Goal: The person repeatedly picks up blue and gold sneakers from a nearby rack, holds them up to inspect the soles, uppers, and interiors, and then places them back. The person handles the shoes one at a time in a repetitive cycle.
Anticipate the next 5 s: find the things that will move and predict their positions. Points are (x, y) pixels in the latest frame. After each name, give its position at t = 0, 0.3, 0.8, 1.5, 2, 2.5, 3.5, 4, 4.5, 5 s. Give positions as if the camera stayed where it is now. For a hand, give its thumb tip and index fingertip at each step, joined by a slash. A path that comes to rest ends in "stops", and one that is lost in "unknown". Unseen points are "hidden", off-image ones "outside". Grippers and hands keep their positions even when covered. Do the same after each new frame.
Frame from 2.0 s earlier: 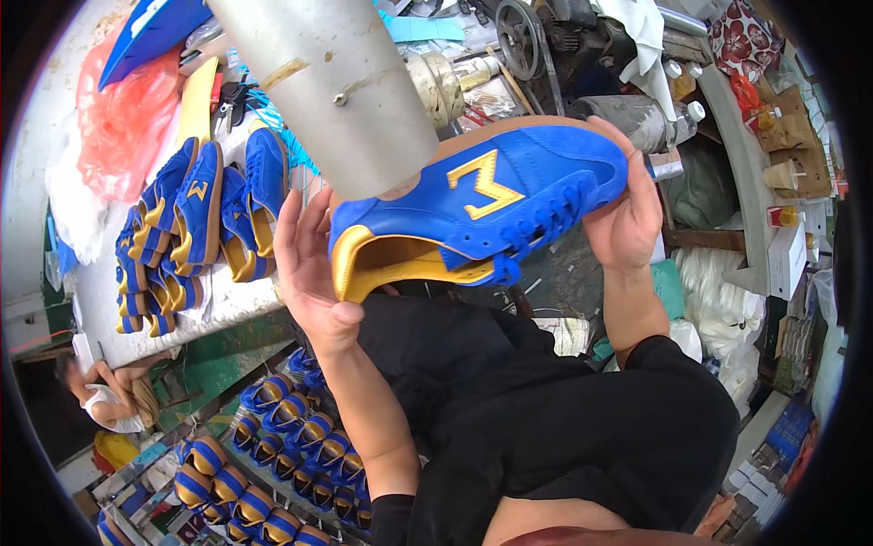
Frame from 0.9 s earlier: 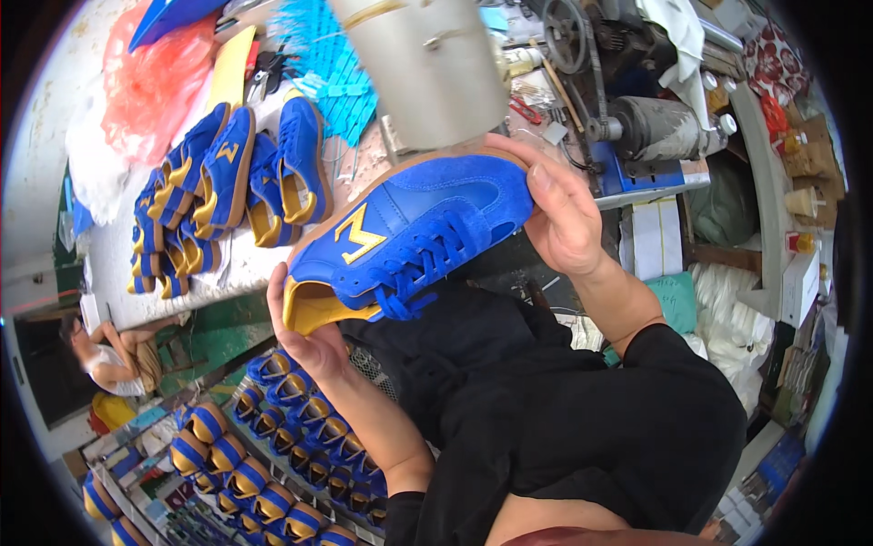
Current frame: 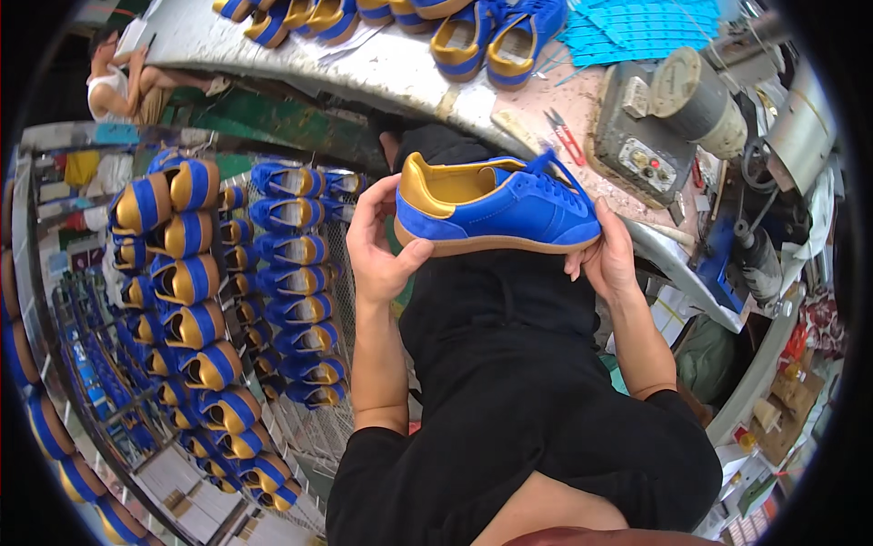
blue and gold sneaker: (494, 207) (429, 231) (434, 235) (430, 280) (371, 261) (353, 224) (353, 224) (353, 224) hidden hidden
blue and gold sneaker: (524, 37) (524, 37) (524, 37) (524, 37) (524, 37) (524, 37) (528, 36) (622, 241) (686, 236) (690, 225)
left hand: (432, 241)/(397, 177) (383, 280)/(346, 229) (393, 285)/(350, 227) (386, 348)/(389, 335) (382, 266)/(370, 267) (374, 253)/(346, 244) (538, 84)/(518, 70) (554, 312)/(554, 281) (678, 269)/(673, 185) (706, 236)/(676, 108)
right hand: (607, 199)/(567, 196) (544, 182)/(515, 181) (562, 184)/(525, 187) (501, 173)/(479, 195) (448, 202)/(446, 198) (445, 203)/(440, 198) (556, 246)/(555, 260) (714, 259)/(688, 176) (775, 273)/(755, 224) (777, 273)/(757, 228)

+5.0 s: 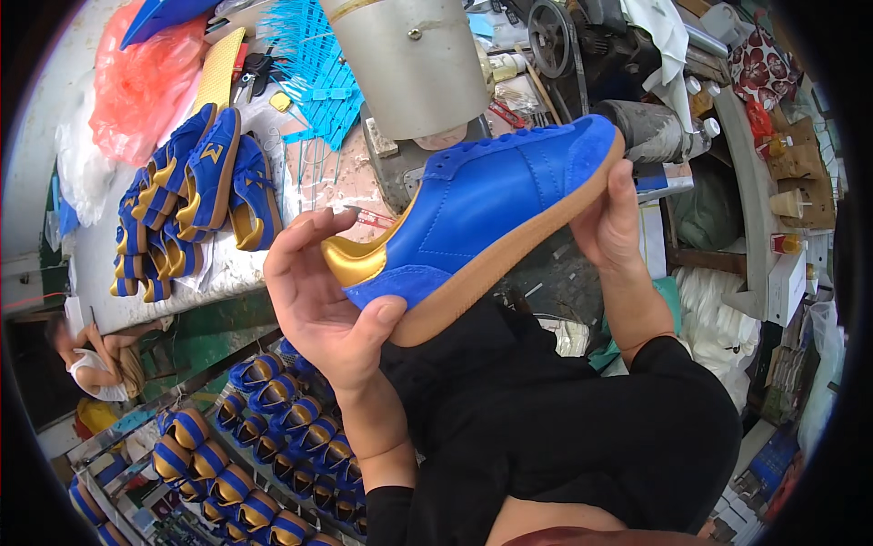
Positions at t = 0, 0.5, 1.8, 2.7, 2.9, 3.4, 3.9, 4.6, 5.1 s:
blue and gold sneaker: (477, 222) (491, 212) (432, 251) (420, 237) (415, 230) (378, 236) (357, 231) (396, 293) (430, 254)
left hand: (402, 302)/(300, 219) (426, 285)/(306, 195) (322, 340)/(357, 284) (280, 356)/(297, 276) (272, 349)/(291, 279) (273, 356)/(282, 306) (226, 335)/(247, 283) (365, 388)/(318, 358) (355, 379)/(277, 279)
right hand: (623, 158)/(575, 125) (638, 180)/(594, 135) (523, 240)/(486, 132) (568, 151)/(496, 109) (555, 135)/(484, 97) (512, 120)/(445, 111) (509, 123)/(439, 118) (510, 193)/(452, 181) (582, 156)/(524, 137)

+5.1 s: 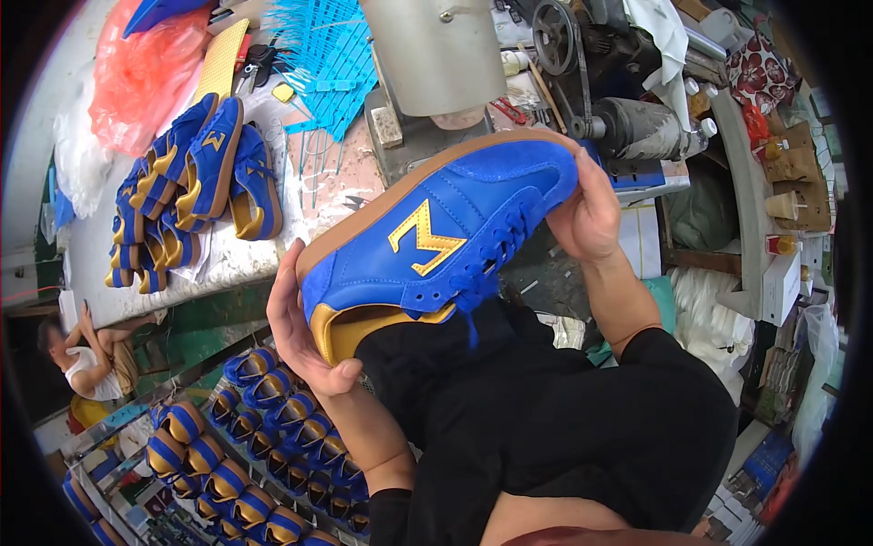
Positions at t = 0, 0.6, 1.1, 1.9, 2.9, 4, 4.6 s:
blue and gold sneaker: (439, 239) (430, 221) (416, 234) (389, 319) (391, 343) (389, 347) (366, 341)
small thin hand tool: hidden hidden hidden hidden (448, 345) (450, 351) (486, 331)
left hand: (361, 365)/(281, 263) (310, 355)/(263, 252) (331, 343)/(263, 257) (368, 337)/(347, 324) (425, 369)/(400, 354) (424, 367)/(402, 352) (401, 363)/(371, 352)
right hand: (586, 149)/(530, 129) (584, 135)/(518, 122) (557, 149)/(495, 134) (454, 319)/(442, 292) (451, 351)/(446, 338) (451, 354)/(447, 346) (469, 325)/(466, 323)

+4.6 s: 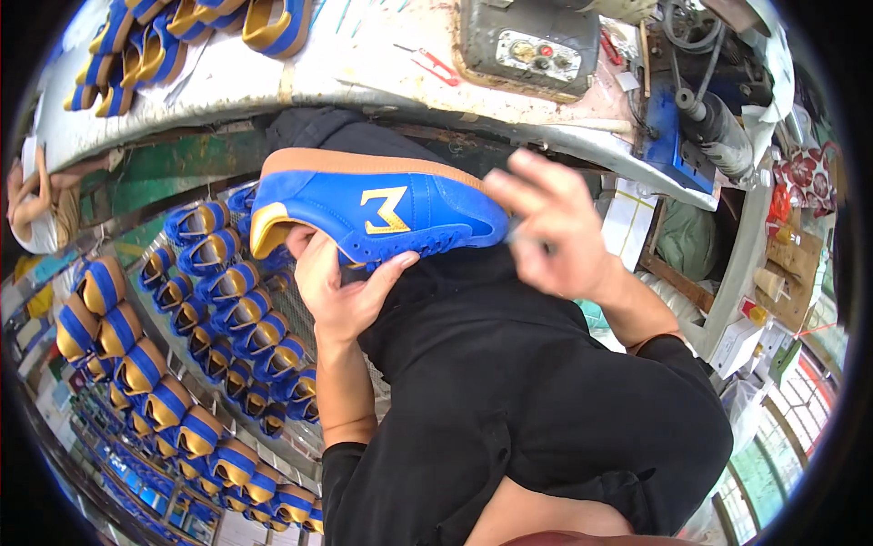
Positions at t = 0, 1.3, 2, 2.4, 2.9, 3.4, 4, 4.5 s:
blue and gold sneaker: (379, 209) (593, 124) (664, 125) (669, 105) (619, 59) (447, 92) (345, 215) (400, 254)
left hand: (416, 253)/(382, 226) (401, 113)/(381, 60) (556, 69)/outside (534, 7)/outside outside (250, 155)/(262, 88) (264, 328)/(230, 237) (365, 270)/(365, 260)
right hand: (521, 233)/(524, 228) (662, 217)/(661, 138) (707, 236)/(702, 167) (721, 228)/(699, 155) (714, 179)/(673, 101) (614, 117)/(556, 87) (487, 119)/(472, 153) (439, 164)/(432, 167)

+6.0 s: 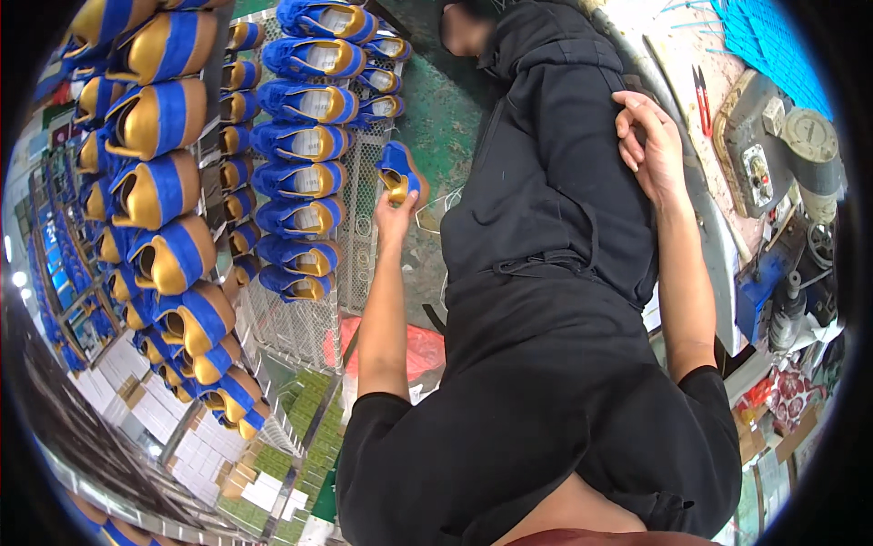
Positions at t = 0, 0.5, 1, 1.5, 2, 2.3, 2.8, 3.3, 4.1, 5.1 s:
blue and gold sneaker: (401, 175) (378, 157) (375, 142) (382, 132) (382, 132) (382, 132) (382, 132) hidden hidden hidden
blue and gold sneaker: hidden hidden hidden hidden hidden hidden (722, 240) (777, 266) (786, 254) (748, 203)
left hand: (415, 194)/(405, 193) (406, 165)/(387, 171) (395, 147)/(372, 148) (395, 131)/(393, 131) unknown
right hand: (635, 101)/(617, 98) (627, 94)/(615, 104) (625, 91)/(615, 103) (623, 98)/(611, 105) (635, 103)/(609, 102) (682, 158)/(665, 139) (763, 300)/(779, 259) (809, 323)/(808, 301) (807, 330)/(809, 309) (808, 299)/(806, 236)

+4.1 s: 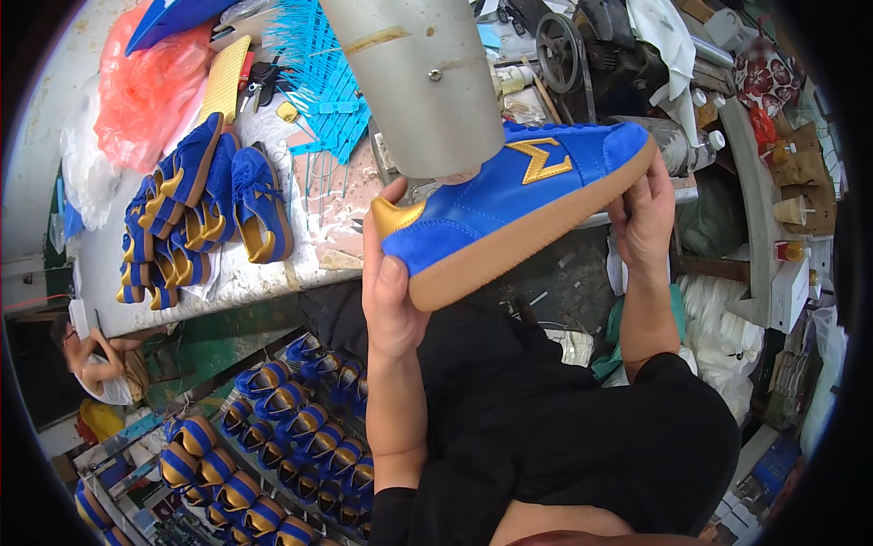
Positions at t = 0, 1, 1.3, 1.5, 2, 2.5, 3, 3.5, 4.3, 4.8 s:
blue and gold sneaker: (516, 202) (419, 281) (431, 300) (436, 296) (439, 277) (475, 213) (465, 290) (462, 283) (449, 297) (413, 238)
left hand: (380, 250)/(396, 185) (342, 366)/(322, 302) (379, 366)/(317, 345) (432, 355)/(399, 347) (428, 333)/(429, 326) (458, 243)/(440, 226) (407, 313)/(401, 294) (436, 319)/(416, 292) (350, 373)/(323, 297) (245, 252)/(267, 179)
right hand: (633, 168)/(623, 132) (521, 245)/(486, 179) (515, 221)/(486, 199) (532, 234)/(502, 202) (569, 224)/(531, 193) (633, 194)/(591, 169) (560, 216)/(522, 191) (522, 250)/(499, 208) (588, 258)/(523, 188) (594, 272)/(518, 197)

